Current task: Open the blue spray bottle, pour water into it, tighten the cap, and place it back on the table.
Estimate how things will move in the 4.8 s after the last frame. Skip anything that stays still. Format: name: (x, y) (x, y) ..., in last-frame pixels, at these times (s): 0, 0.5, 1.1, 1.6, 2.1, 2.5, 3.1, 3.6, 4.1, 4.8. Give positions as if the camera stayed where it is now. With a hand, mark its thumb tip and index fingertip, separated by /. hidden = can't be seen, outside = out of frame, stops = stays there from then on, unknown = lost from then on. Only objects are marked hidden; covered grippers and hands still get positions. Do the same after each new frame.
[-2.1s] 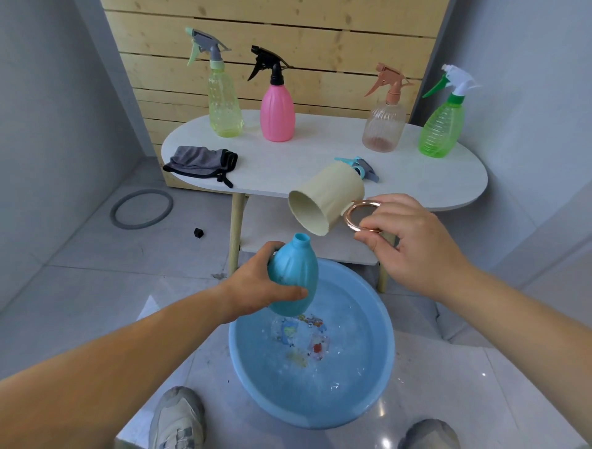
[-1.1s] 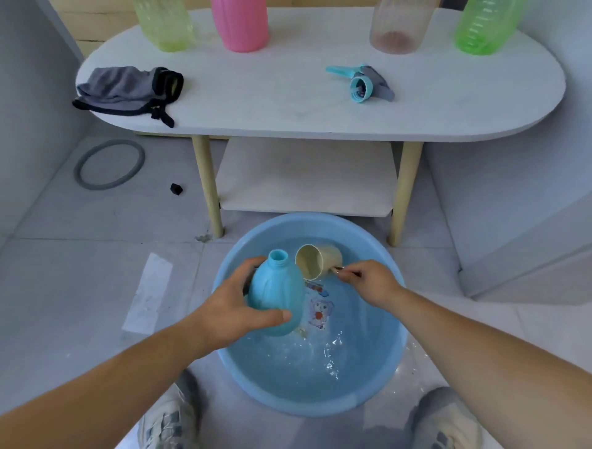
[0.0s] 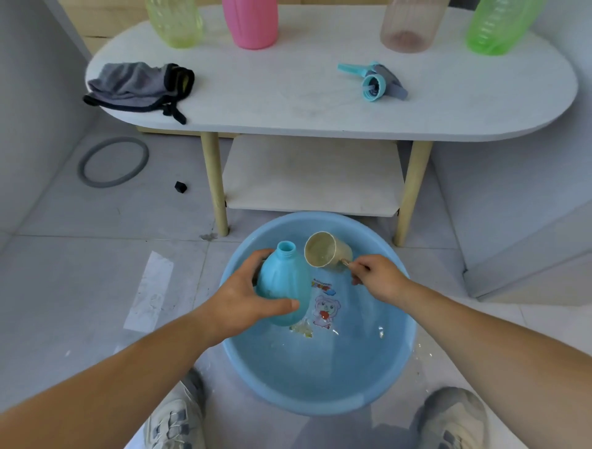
blue spray bottle body: (285, 284) (275, 273) (254, 268) (267, 259) stops
cream mug with metal handle: (327, 251) (320, 188) (280, 149) (290, 143) (295, 136) (300, 128) (297, 120) (295, 119) (292, 114) (287, 129)
left hand: (296, 307)/(283, 255) (288, 300)/(277, 239) (268, 302)/(253, 225) (281, 293)/(265, 219) (285, 287)/(267, 215) (285, 287)/(267, 216) (286, 290)/(267, 219) stops
right hand: (349, 263)/(352, 280) (371, 200)/(372, 228) (374, 174)/(374, 214) (381, 167)/(383, 206) (386, 165)/(387, 198) (389, 163)/(390, 192) (395, 161)/(392, 189) (387, 167)/(386, 187) (383, 171)/(384, 186) (371, 178)/(372, 198)

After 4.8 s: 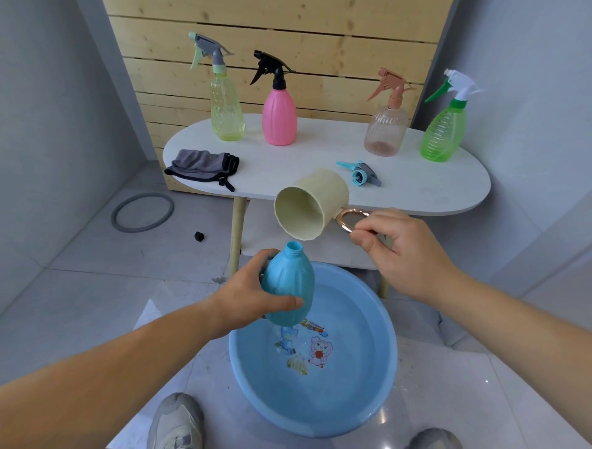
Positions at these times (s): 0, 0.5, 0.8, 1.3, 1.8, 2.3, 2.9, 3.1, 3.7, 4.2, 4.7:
blue spray bottle body: (290, 284) (291, 301) (290, 303) (290, 307) (292, 306) (289, 303) (293, 294) (292, 292) (294, 281) stops
cream mug with metal handle: (311, 204) (322, 285) (321, 305) (322, 302) (322, 301) (322, 297) (324, 252) (326, 225) (331, 212) stops
left hand: (301, 304)/(290, 259) (301, 321)/(291, 273) (297, 322)/(291, 280) (298, 327)/(292, 287) (300, 325)/(295, 285) (297, 320)/(290, 281) (303, 313)/(294, 267) (303, 311)/(291, 265) (306, 300)/(292, 253) stops
right hand: (355, 232)/(356, 243) (336, 286)/(341, 302) (331, 305)/(343, 321) (339, 311)/(344, 322) (337, 315)/(341, 326) (340, 305)/(343, 319) (360, 259)/(359, 275) (372, 236)/(368, 255) (382, 226)/(378, 246) (377, 228)/(376, 251) (375, 226)/(373, 246)

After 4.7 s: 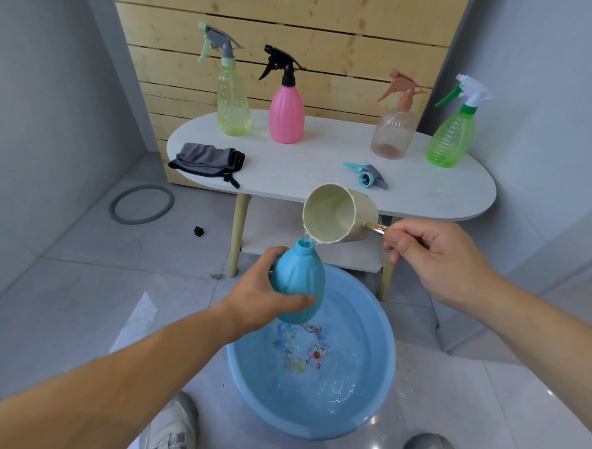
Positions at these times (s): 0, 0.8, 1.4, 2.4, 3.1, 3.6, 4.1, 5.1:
blue spray bottle body: (300, 281) (299, 281) (298, 281) (298, 281) (298, 282) (299, 282) (298, 282) (289, 290)
cream mug with metal handle: (339, 213) (340, 208) (340, 207) (340, 205) (339, 204) (338, 203) (336, 202) (332, 300)
left hand: (311, 301)/(297, 253) (312, 299)/(297, 254) (311, 299)/(296, 253) (311, 300)/(296, 254) (310, 301)/(296, 253) (310, 301)/(295, 254) (310, 300)/(296, 254) (301, 310)/(289, 264)
right hand: (385, 231)/(383, 251) (385, 230)/(383, 248) (383, 229)/(381, 246) (384, 233)/(382, 247) (384, 234)/(382, 249) (380, 237)/(382, 248) (377, 237)/(378, 247) (352, 297)/(354, 313)

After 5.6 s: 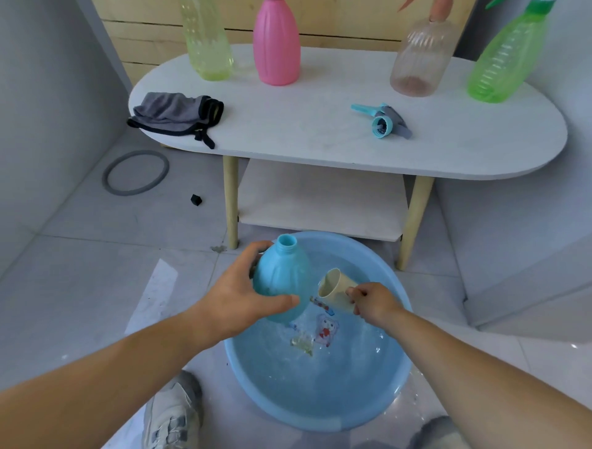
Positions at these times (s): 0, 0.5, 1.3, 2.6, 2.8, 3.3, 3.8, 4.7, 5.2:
blue spray bottle body: (283, 279) (277, 274) (284, 274) (288, 270) (289, 270) (288, 271) (287, 273) (288, 269) (312, 247)
cream mug with metal handle: (338, 290) (334, 277) (324, 180) (321, 173) (319, 172) (318, 169) (318, 166) (317, 158) (376, 146)
left hand: (296, 299)/(281, 249) (290, 294)/(276, 245) (299, 301)/(282, 238) (304, 296)/(283, 232) (303, 295)/(284, 234) (303, 295)/(283, 232) (304, 297)/(283, 234) (302, 294)/(283, 233) (334, 282)/(311, 207)
right hand: (351, 288)/(352, 304) (352, 280)/(354, 297) (405, 195)/(395, 221) (403, 203)/(394, 223) (398, 203)/(389, 220) (396, 206)/(387, 221) (394, 208)/(390, 223) (390, 210)/(388, 223) (482, 123)/(455, 151)

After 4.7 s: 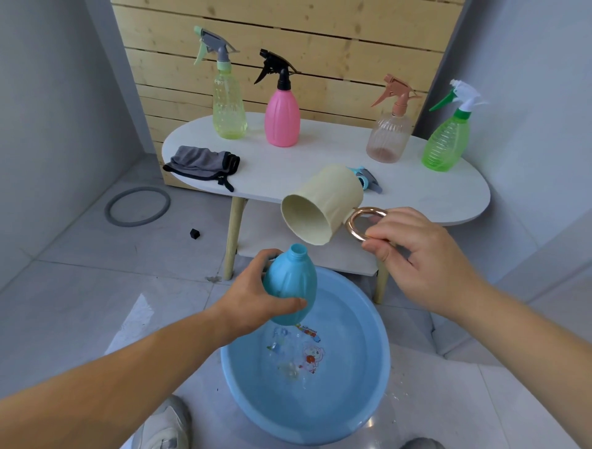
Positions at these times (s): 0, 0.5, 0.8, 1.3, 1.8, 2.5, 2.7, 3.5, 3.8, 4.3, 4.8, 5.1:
blue spray bottle body: (291, 284) (312, 265) (350, 248) (373, 236) (378, 237) (340, 193) (322, 178) (309, 157) (312, 157) (318, 158) stops
cream mug with metal handle: (322, 204) (357, 199) (425, 171) (430, 183) (429, 182) (430, 152) stops
blue and grey spray head: (368, 179) (368, 179) (368, 179) (368, 179) (368, 179) (363, 169) (355, 176) (409, 52) (383, 49) (320, 96) (317, 107) (314, 104)
left hand: (302, 303)/(288, 257) (329, 288)/(311, 238) (365, 272)/(349, 222) (386, 259)/(373, 213) (389, 259)/(380, 215) (353, 210)/(339, 171) (336, 193)/(320, 155) (322, 165)/(303, 133) (326, 165)/(309, 135) (333, 167)/(318, 136) stops
right hand: (366, 238)/(365, 247) (421, 189)/(406, 204) (485, 164)/(475, 181) (474, 172)/(465, 184) (476, 166)/(466, 177) (354, 171)/(356, 165) (348, 184)/(349, 178) (386, 90)/(387, 68) (371, 96)/(365, 75) (336, 123)/(318, 98) (329, 124)/(323, 91) (325, 123)/(322, 87)

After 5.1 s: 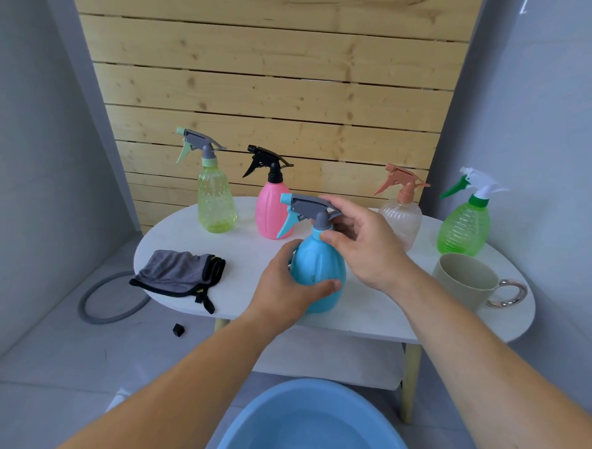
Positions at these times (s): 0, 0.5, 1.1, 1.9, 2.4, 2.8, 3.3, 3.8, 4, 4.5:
blue spray bottle body: (318, 271) (318, 272) (324, 272) (330, 272) (329, 273) (330, 275) (329, 275) (336, 236) (337, 221) (338, 213)
blue and grey spray head: (310, 211) (312, 209) (321, 209) (327, 210) (328, 209) (328, 210) (329, 211) (338, 179) (338, 168) (337, 167)
left hand: (339, 281)/(312, 240) (328, 285)/(317, 243) (338, 289)/(317, 241) (346, 291)/(318, 245) (343, 291)/(323, 242) (347, 296)/(322, 245) (327, 300)/(318, 250) (346, 256)/(324, 215) (348, 237)/(324, 204) (349, 226)/(322, 197)
right hand: (324, 231)/(319, 196) (325, 234)/(324, 200) (328, 234)/(325, 218) (330, 234)/(329, 218) (331, 235)/(331, 218) (331, 234)/(330, 217) (341, 253)/(346, 250) (357, 216)/(356, 222) (363, 206)/(352, 208) (361, 201)/(353, 201)

